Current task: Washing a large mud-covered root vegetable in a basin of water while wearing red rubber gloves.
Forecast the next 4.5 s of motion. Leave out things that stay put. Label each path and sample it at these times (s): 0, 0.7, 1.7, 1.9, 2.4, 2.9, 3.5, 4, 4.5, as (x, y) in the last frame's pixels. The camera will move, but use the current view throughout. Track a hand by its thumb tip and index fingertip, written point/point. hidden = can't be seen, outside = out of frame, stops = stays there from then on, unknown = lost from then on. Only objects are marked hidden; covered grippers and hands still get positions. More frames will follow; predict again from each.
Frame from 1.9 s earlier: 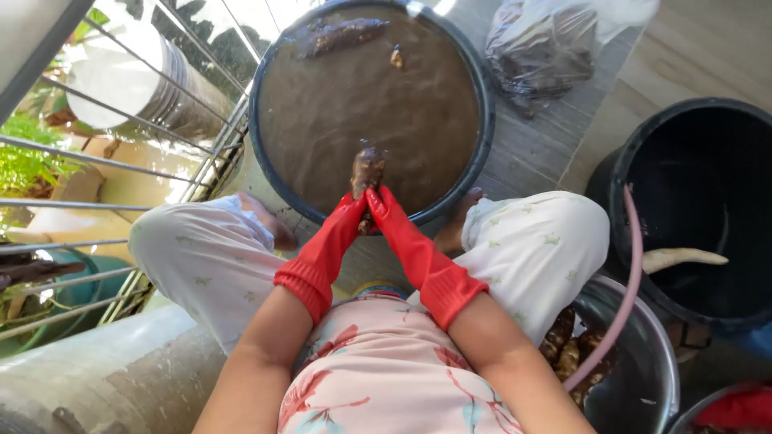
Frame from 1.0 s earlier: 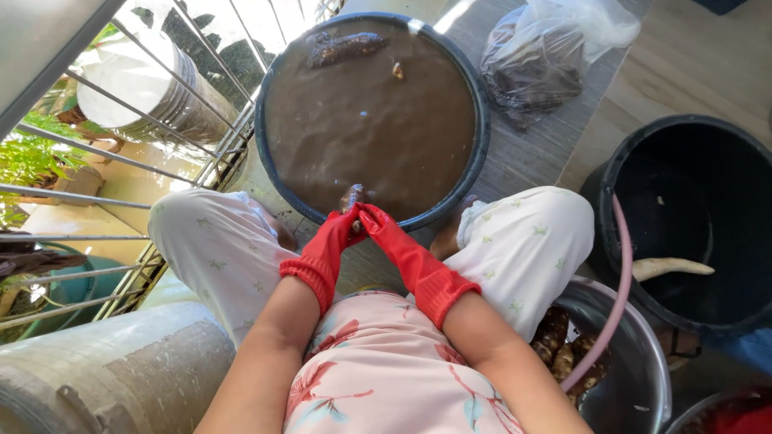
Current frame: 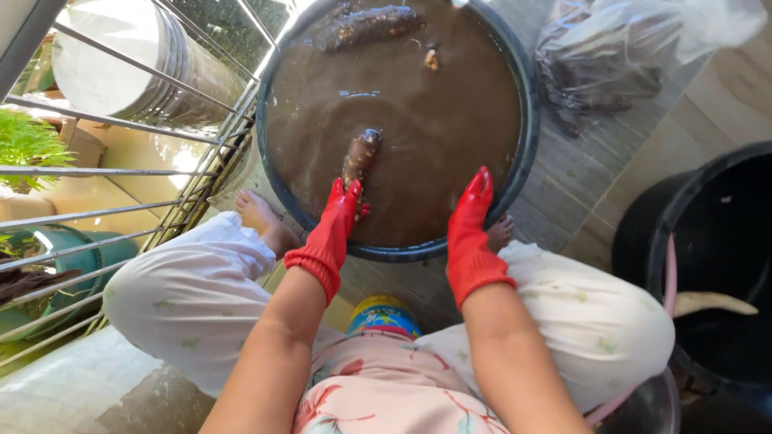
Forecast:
tapered knobbly brown root: (357, 165) (373, 146) (400, 168) (405, 164) (415, 183) (404, 165) (414, 174) (408, 168) (397, 189)
left hand: (360, 182)/(341, 184) (397, 172)/(375, 160) (401, 182)/(403, 192) (397, 183)/(393, 192) (357, 154)/(361, 159) (392, 184)/(393, 147) (426, 201)/(401, 170) (403, 167)/(408, 177) (399, 200)/(391, 189)
right hand: (464, 185)/(471, 171) (368, 168)/(363, 149) (418, 130)/(397, 125) (396, 145)/(404, 139) (415, 155)/(450, 161) (391, 144)/(400, 150) (433, 128)/(419, 129) (450, 119)/(437, 120) (444, 146)/(432, 151)

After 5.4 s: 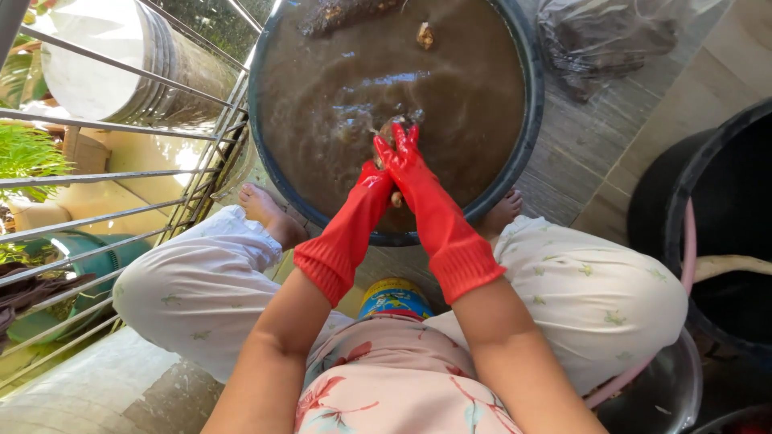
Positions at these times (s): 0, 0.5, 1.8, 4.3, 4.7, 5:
tapered knobbly brown root: (387, 157) (405, 169) (410, 141) hidden hidden hidden
left hand: (423, 171)/(406, 164) (409, 186)/(405, 177) (366, 156)/(385, 155) (355, 182)/(344, 191) (353, 189)/(348, 190) (350, 185)/(352, 186)
right hand: (380, 145)/(388, 126) (436, 107)/(411, 112) (427, 120)/(438, 85) unknown

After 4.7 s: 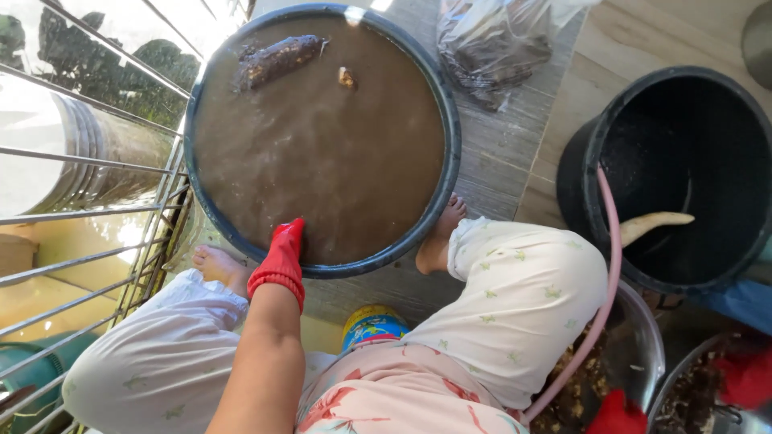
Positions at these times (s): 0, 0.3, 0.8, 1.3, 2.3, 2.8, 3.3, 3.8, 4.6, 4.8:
large thick brown root: hidden hidden (303, 217) (308, 198) (340, 201) (343, 200) (343, 208) (341, 202) (336, 187) (342, 203)
left hand: (306, 224)/(301, 227) (302, 221)/(304, 221) (299, 211)/(298, 208) (321, 224)/(336, 233) (304, 202)/(314, 194) (355, 185)/(346, 166) (350, 174)/(328, 152) (359, 189)/(350, 169) (375, 223)/(367, 206) (359, 191)/(351, 170)
right hand: (628, 400)/(631, 401) (641, 327)/(649, 328) (648, 136)/(632, 106) (322, 225)/(333, 212) (352, 210)/(341, 224) (360, 199)/(344, 218) (360, 203)/(345, 215) (368, 205)/(348, 219) stops

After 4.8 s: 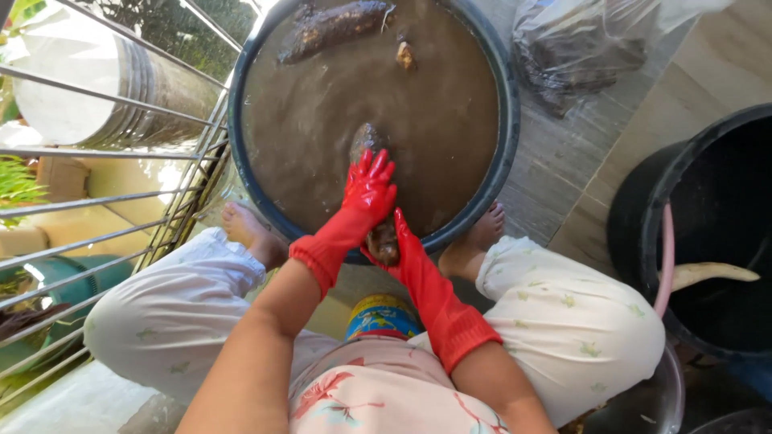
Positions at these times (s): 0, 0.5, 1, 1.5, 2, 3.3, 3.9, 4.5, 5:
large thick brown root: (376, 197) (382, 188) (375, 182) (376, 198) (375, 174) (371, 181) (370, 179) (371, 192) (367, 187)
left hand: (396, 187)/(393, 163) (333, 121)/(328, 117) (402, 224)/(402, 202) (386, 146)/(379, 118) (400, 208)/(397, 182) (396, 190)/(398, 165) (398, 204)/(399, 181) (363, 118)/(346, 117) (319, 146)/(325, 153)
right hand: (402, 203)/(380, 219) (409, 200)/(384, 210) (411, 207)/(393, 210) (398, 199)/(374, 206) (391, 218)/(378, 215) (370, 209)/(391, 185) (367, 230)/(401, 190) (353, 230)/(398, 192) (362, 219)/(373, 208)

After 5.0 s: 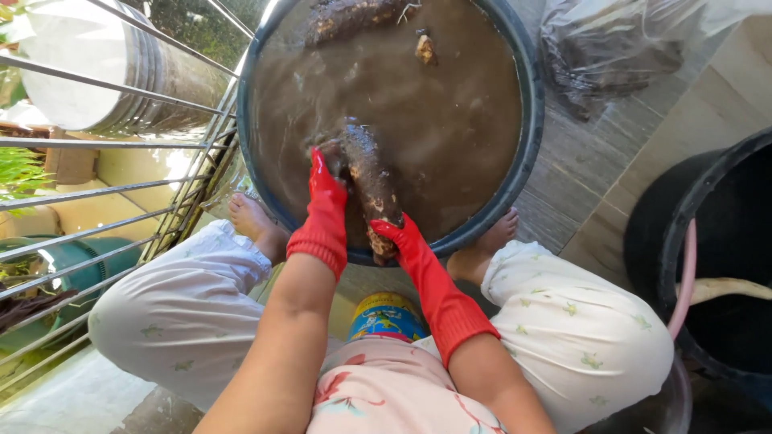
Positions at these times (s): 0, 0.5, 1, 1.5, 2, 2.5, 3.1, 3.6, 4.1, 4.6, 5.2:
large thick brown root: (372, 189) (370, 194) (370, 193) (370, 191) (383, 194) (380, 212) (379, 220) (374, 208) (379, 206) (393, 207) (400, 217)
left hand: (324, 143)/(330, 150) (385, 171)/(385, 153) (381, 178)/(376, 153) (360, 123)/(340, 123) (386, 154)/(362, 152) (381, 157)/(366, 140) (342, 177)/(344, 156) (347, 158)/(341, 135) (401, 241)/(360, 179) (402, 271)/(379, 200) (409, 286)/(391, 201)
right hand: (365, 223)/(377, 210) (358, 221)/(387, 192) (359, 227)/(386, 199) (359, 221)/(385, 196) (411, 213)/(378, 221) (379, 249)/(383, 225) (376, 267)/(399, 226) (386, 248)/(364, 243) (390, 245)/(371, 227) (371, 262)/(404, 213) (372, 259)/(408, 214)

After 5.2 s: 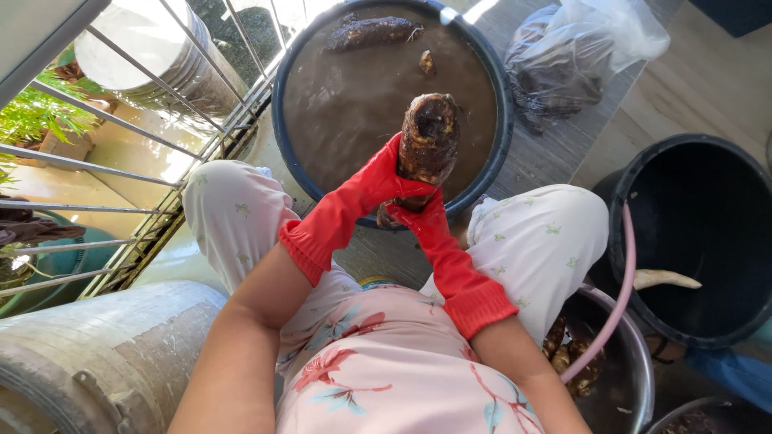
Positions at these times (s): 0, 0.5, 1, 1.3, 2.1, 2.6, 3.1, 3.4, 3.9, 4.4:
large thick brown root: (422, 157) (399, 138) (412, 148) (432, 133) (376, 146) (376, 156) (365, 158) stops
left hand: (438, 191)/(423, 129) (434, 141)/(389, 107) (433, 138)/(410, 119) (426, 192)/(400, 146) (380, 170)/(365, 162) (374, 190)/(360, 184) (393, 165)/(371, 164) (387, 180)/(367, 172) (396, 184)/(373, 178) (400, 164)/(374, 167)
right hand: (389, 209)/(420, 172) (395, 191)/(420, 158) (423, 153)/(422, 148) (452, 128)/(428, 147) (432, 165)/(436, 162) (364, 166)/(359, 160) (367, 124)/(374, 124) (366, 141)/(358, 136) (360, 150)/(356, 144) (371, 118)/(377, 124)

